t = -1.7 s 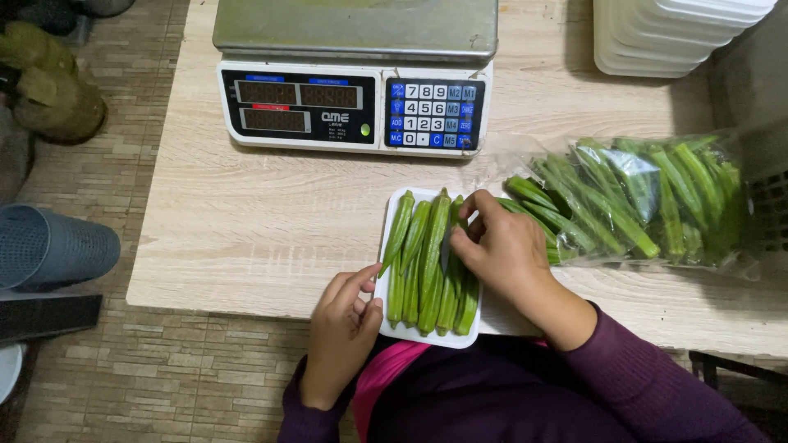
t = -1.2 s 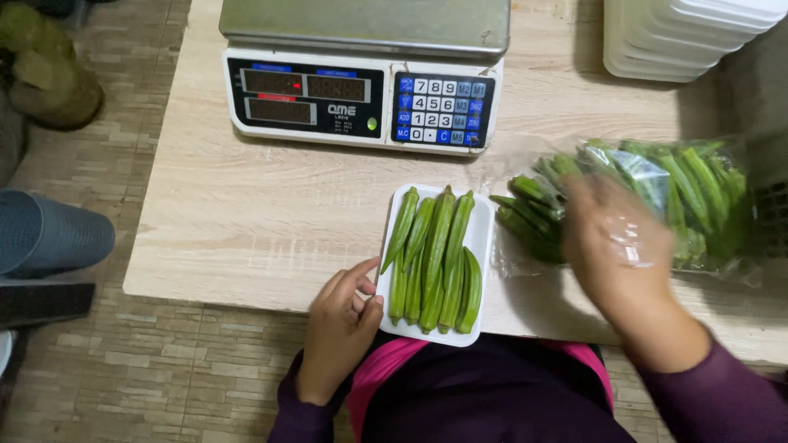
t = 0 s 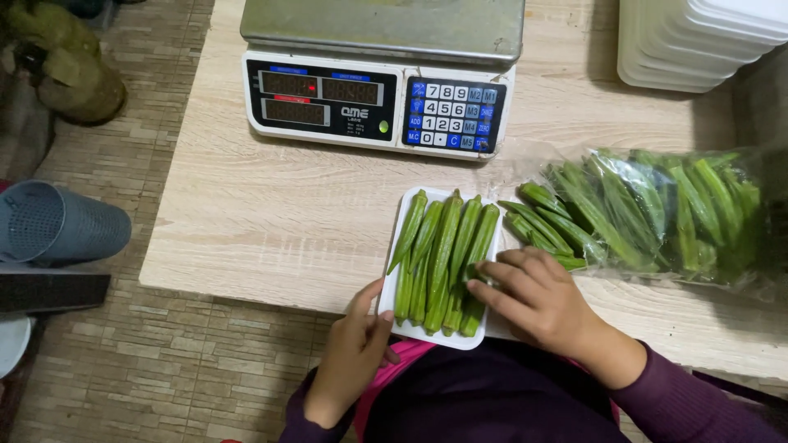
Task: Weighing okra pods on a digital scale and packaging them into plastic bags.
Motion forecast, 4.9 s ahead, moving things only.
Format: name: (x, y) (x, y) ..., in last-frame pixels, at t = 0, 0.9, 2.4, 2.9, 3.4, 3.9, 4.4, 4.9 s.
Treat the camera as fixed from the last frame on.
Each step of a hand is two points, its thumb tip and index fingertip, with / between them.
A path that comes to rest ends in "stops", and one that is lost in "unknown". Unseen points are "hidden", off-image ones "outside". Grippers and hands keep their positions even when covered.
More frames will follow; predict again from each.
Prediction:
white foam tray filled with okra: (441, 267) (354, 69) outside stops
clear plastic bag of okra: (638, 215) (638, 215) (656, 212) (623, 215) (578, 201) stops
long okra pod: (465, 236) (377, 17) hidden hidden hidden hidden hidden hidden
long light green okra pod: (481, 240) (396, 19) hidden hidden hidden hidden hidden hidden
thick okra pod: hidden hidden hidden (579, 213) (512, 124) outside outside (444, 219)
left hand: (391, 315)/(388, 280) (310, 143)/(301, 111) (486, 179)/(494, 163) (474, 180)/(485, 170) (420, 113)/(417, 101) (463, 131)/(476, 122) (459, 129)/(474, 121) (437, 117)/(445, 109)
right hand: (491, 297)/(473, 281) (556, 307)/(563, 288) (608, 231)/(593, 209) (597, 236)/(597, 205) (575, 152)/(551, 106) outside outside (483, 225)/(486, 203)

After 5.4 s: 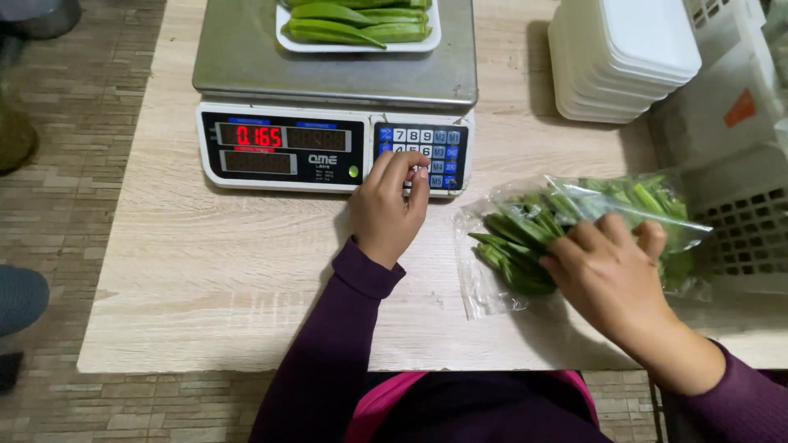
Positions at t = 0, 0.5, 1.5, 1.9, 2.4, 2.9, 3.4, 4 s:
medium okra pod: hidden (518, 283) (371, 28) (383, 25) (383, 25) (383, 25) (383, 25) hidden
short okra pod: hidden hidden hidden hidden (493, 239) (495, 220) outside (380, 27)
right hand: (550, 261)/(561, 251) (530, 290)/(528, 276) (387, 51)/(386, 14) (446, 159)/(442, 137) (492, 264)/(503, 245) (502, 221)/(496, 195) outside (457, 72)/(446, 54)

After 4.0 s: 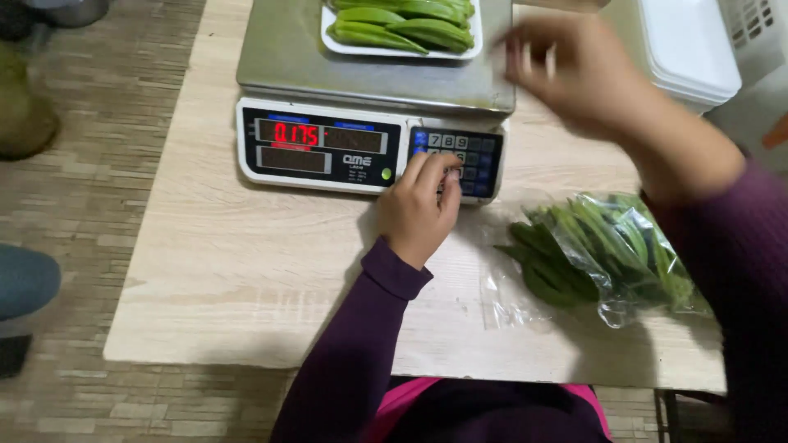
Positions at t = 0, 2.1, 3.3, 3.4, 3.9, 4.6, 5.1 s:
small dark okra pod: hidden hidden (546, 199) (532, 92) outside outside outside
right hand: (501, 76)/(491, 58) (499, 93)/(498, 59) (538, 203)/(542, 179) (539, 78)/(547, 59) outside outside outside

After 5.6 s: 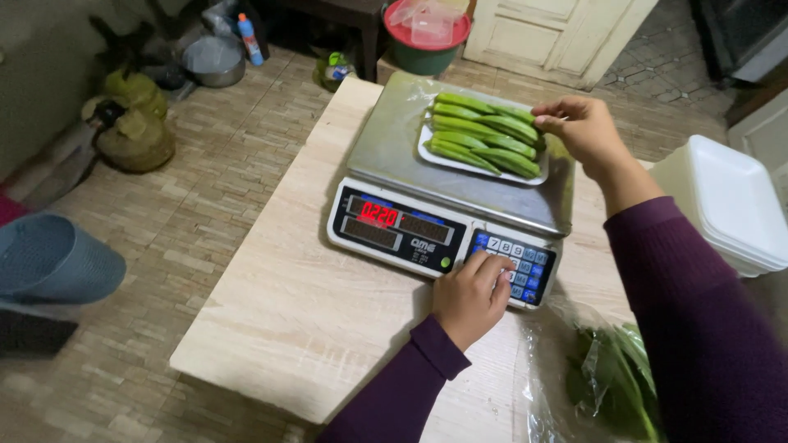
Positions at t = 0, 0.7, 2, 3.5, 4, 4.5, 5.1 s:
small dark okra pod: (515, 114) (517, 120) (531, 88) (569, 393) stops
left hand: (505, 275)/(512, 270) (505, 282)/(514, 279) (507, 279)/(516, 274) outside (424, 422)/(396, 411) outside outside
right hand: (534, 123)/(535, 110) (578, 96)/(578, 79) (558, 94)/(545, 85) outside outside outside outside

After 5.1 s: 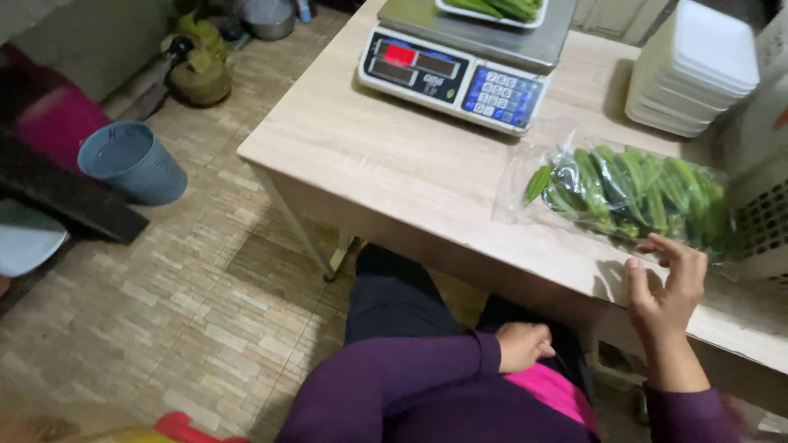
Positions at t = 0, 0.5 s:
left hand: (552, 355)/(542, 351) (398, 174)/(403, 163)
right hand: (638, 260)/(653, 240) (664, 186)/(680, 163)

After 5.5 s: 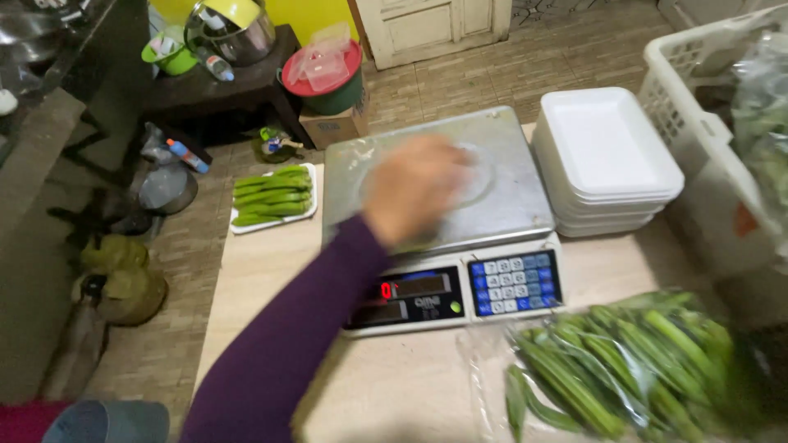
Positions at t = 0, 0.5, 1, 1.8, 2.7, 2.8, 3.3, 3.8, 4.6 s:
empty white foam tray: (611, 144) (621, 153) (579, 90) (424, 183) stops
large pointed okra pod: hidden hidden hidden hidden (558, 387) (555, 392) (543, 398) (426, 192) (420, 213)
left hand: (455, 166)/(458, 157) (585, 181)/(584, 200) (585, 118)/(587, 115) (501, 234)/(493, 211) outside outside outside outside outside

